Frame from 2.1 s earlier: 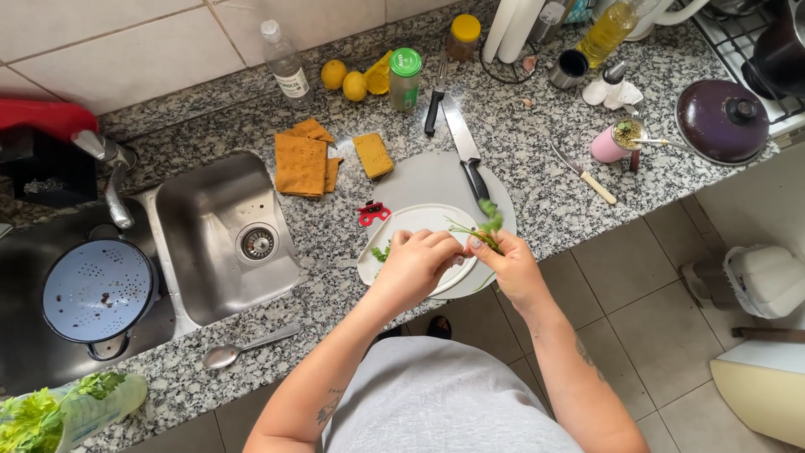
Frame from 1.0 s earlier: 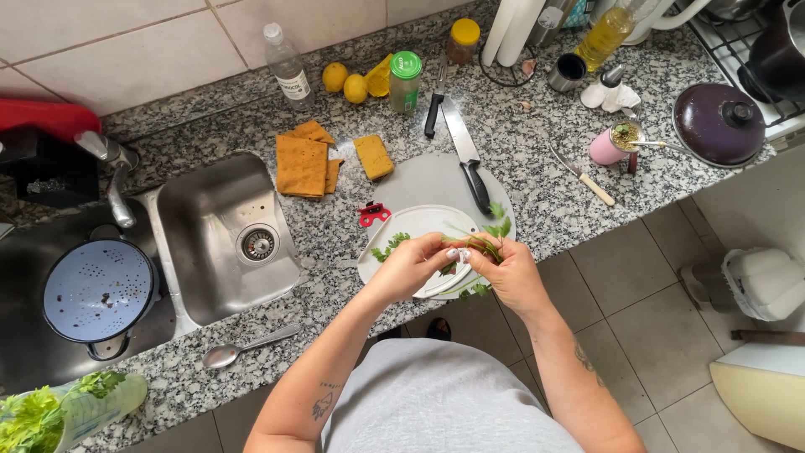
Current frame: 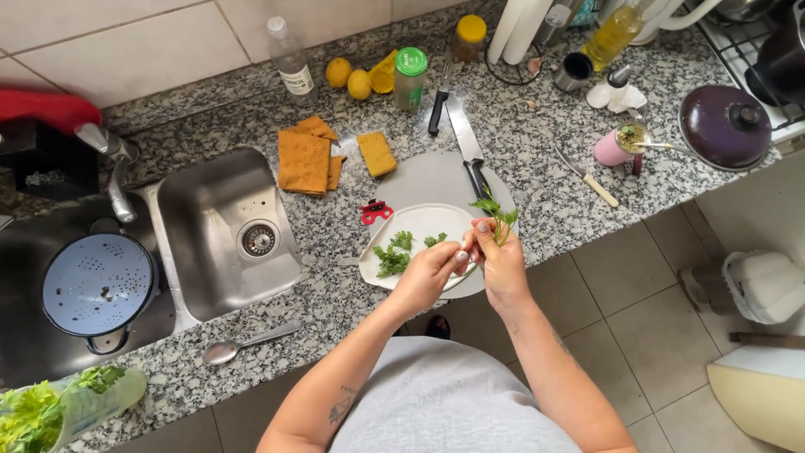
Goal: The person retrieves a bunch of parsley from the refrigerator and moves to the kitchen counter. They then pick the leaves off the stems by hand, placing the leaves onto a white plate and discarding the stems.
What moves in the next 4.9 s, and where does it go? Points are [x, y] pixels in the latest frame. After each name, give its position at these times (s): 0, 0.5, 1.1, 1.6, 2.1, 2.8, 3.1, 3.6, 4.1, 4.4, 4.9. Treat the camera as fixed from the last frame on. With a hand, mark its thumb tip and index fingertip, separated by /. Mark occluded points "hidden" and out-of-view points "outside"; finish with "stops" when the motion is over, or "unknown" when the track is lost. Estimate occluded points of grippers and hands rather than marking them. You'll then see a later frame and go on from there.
bunch of parsley stems: [498, 224] [494, 225] [465, 234] [485, 230] [493, 243] [507, 248] [490, 243] [485, 241] [485, 237] [484, 243] [507, 237]
left hand: [464, 252]/[463, 271] [436, 253]/[424, 219] [463, 233]/[459, 230] [469, 233]/[465, 227] [466, 233]/[465, 227] [437, 226]/[437, 217] [450, 241]/[444, 215] [456, 241]/[450, 226] [457, 237]/[454, 230] [450, 228]/[451, 226] [408, 255]/[411, 240]
right hand: [478, 220]/[472, 221] [456, 221]/[462, 218] [451, 243]/[451, 227] [480, 231]/[476, 232] [466, 238]/[469, 233] [462, 245]/[473, 232] [451, 235]/[457, 231] [459, 231]/[460, 233] [469, 226]/[464, 229] [456, 232]/[461, 229] [487, 224]/[489, 227]

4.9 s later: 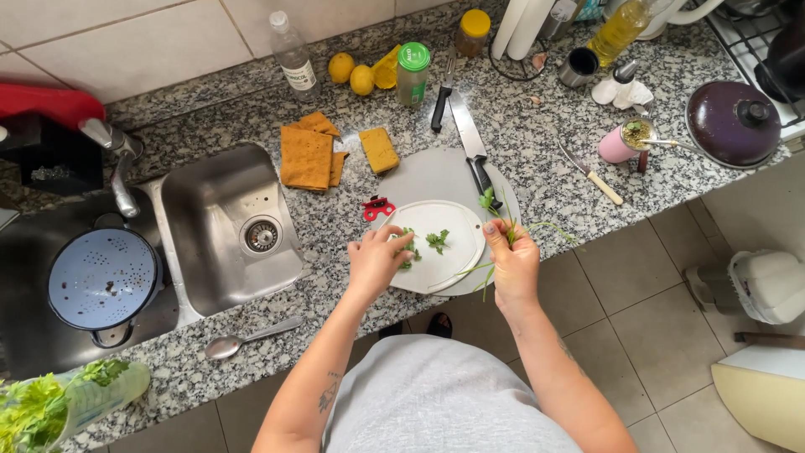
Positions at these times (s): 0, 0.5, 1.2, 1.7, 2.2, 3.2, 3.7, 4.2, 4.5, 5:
bunch of parsley stems: [507, 235] [511, 243] [469, 253] [511, 246] [552, 147] hidden hidden hidden hidden [540, 188]
small parsley sprig: hidden hidden hidden hidden hidden hidden [8, 418] outside outside outside
left hand: [408, 253]/[412, 238] [331, 396]/[332, 385] [420, 250]/[418, 258] [418, 238]/[422, 240] [375, 298]/[371, 279] [43, 407]/[23, 402] outside outside outside [5, 430]/outside
right hand: [487, 222]/[490, 225] [493, 234]/[497, 231] [436, 262]/[441, 256] [481, 237]/[483, 237] [528, 166]/[547, 146] [89, 384]/[67, 382] [52, 392]/[43, 363] [6, 424]/[1, 405] [7, 425]/outside outside

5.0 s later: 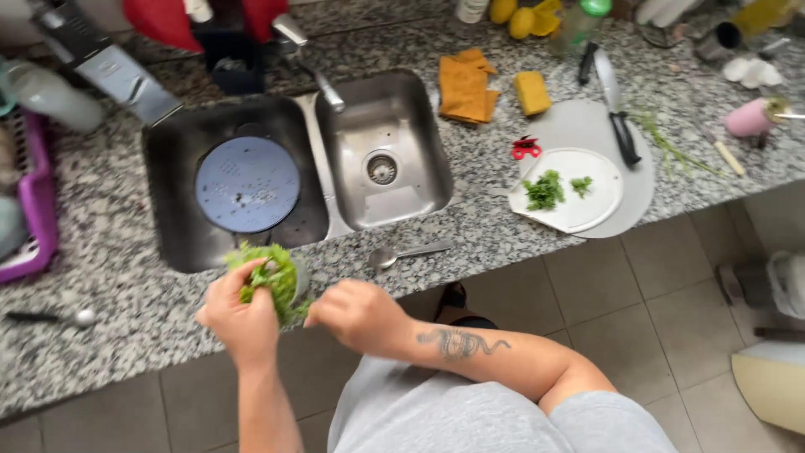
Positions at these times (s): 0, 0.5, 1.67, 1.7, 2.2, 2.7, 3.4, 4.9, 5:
small parsley sprig: [299, 311] [592, 179] [621, 174] [622, 174] [623, 173] [627, 174] [598, 181] hidden hidden
left hand: [260, 286]/[262, 265] [289, 298]/[256, 258] [617, 176]/[619, 173] [617, 176]/[620, 173] [616, 182]/[620, 179] [631, 170]/[629, 164] [587, 181]/[586, 179] [613, 154]/[609, 155] [609, 162]/[609, 159]
right hand: [314, 311]/[314, 317] [601, 182]/[601, 179] [633, 177]/[627, 176] [634, 176]/[628, 175] [626, 178]/[624, 177] [622, 168]/[620, 162] [609, 183]/[610, 179] [629, 154]/[631, 150] [628, 153]/[630, 150]

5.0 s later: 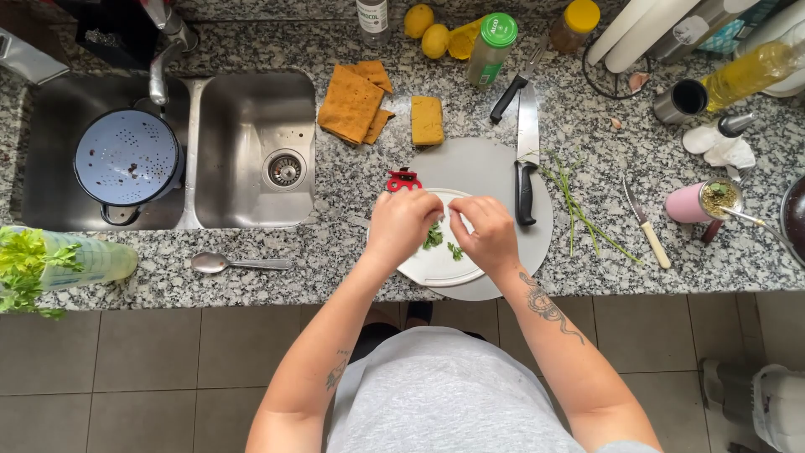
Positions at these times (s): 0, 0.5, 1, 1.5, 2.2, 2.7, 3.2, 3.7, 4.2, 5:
left hand: [438, 215]/[438, 212] [409, 222]/[408, 218] [408, 216]/[405, 213] [421, 210]/[418, 210] [434, 220]/[435, 217] [432, 216]/[431, 216] [436, 248]/[431, 230] [396, 223]/[399, 217] [430, 225]/[432, 220] [443, 219]/[442, 223]
right hand: [452, 210]/[449, 207] [459, 228]/[451, 217] [425, 216]/[422, 210] [429, 214]/[429, 214] [444, 210]/[440, 206] [442, 219]/[440, 211] [469, 223]/[470, 221] [428, 236]/[424, 230] [439, 216]/[439, 213] [450, 218]/[449, 216]

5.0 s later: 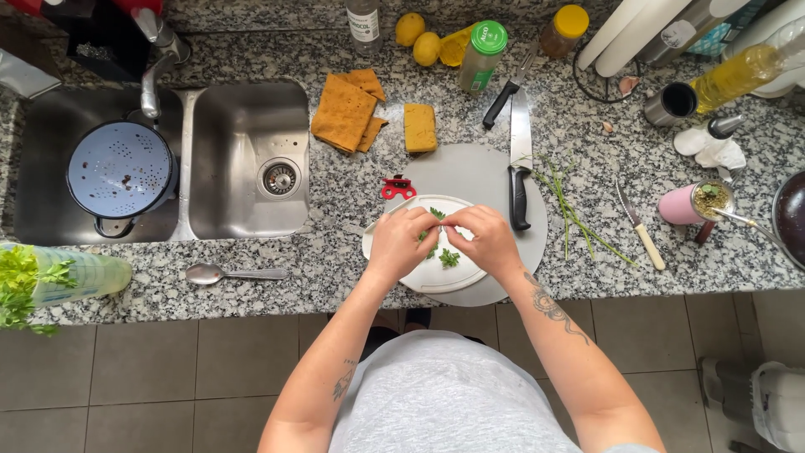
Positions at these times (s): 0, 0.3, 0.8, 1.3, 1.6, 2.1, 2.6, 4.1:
left hand: [438, 227]/[437, 230] [424, 246]/[425, 228] [382, 235]/[386, 219] [370, 239]/[375, 225] [373, 240]/[379, 230] [376, 235]/[379, 228] [407, 238]/[403, 232] [412, 222]/[407, 224]
right hand: [445, 225]/[444, 224] [470, 218]/[468, 216] [473, 213]/[474, 212] [479, 220]/[478, 211] [474, 218]/[475, 217] [550, 202]/[552, 209] [506, 225]/[508, 214] [421, 222]/[420, 221]

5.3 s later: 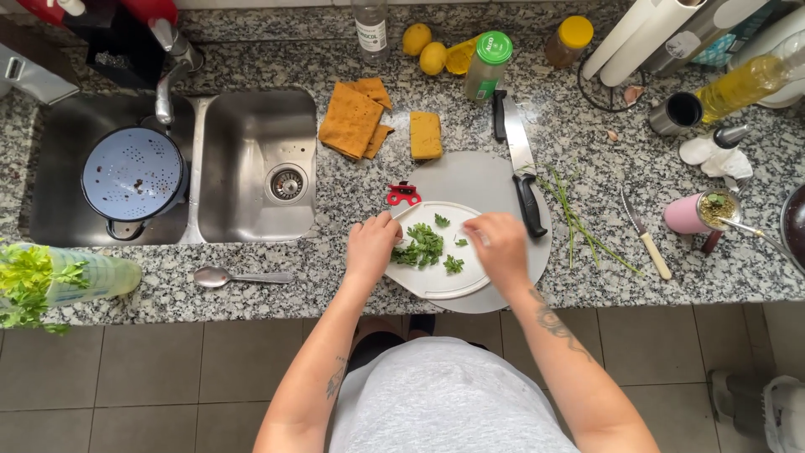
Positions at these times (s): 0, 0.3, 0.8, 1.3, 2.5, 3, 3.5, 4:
pile of parsley leaves: [419, 247] [419, 247] [419, 247] [419, 247] [430, 251] [423, 251] [437, 253] [423, 253]
left hand: [400, 238]/[393, 240] [406, 238]/[399, 236] [416, 228]/[409, 229] [404, 254]/[402, 237] [404, 251]/[420, 241] [396, 240]/[411, 224] [427, 232]/[425, 230] [408, 255]/[410, 252]
right hand: [461, 231]/[462, 227] [415, 237]/[413, 235] [424, 225]/[423, 227] [578, 222]/[582, 226] [451, 239]/[444, 233] [435, 231]/[438, 230] [444, 228]/[443, 220] [433, 248]/[433, 246]

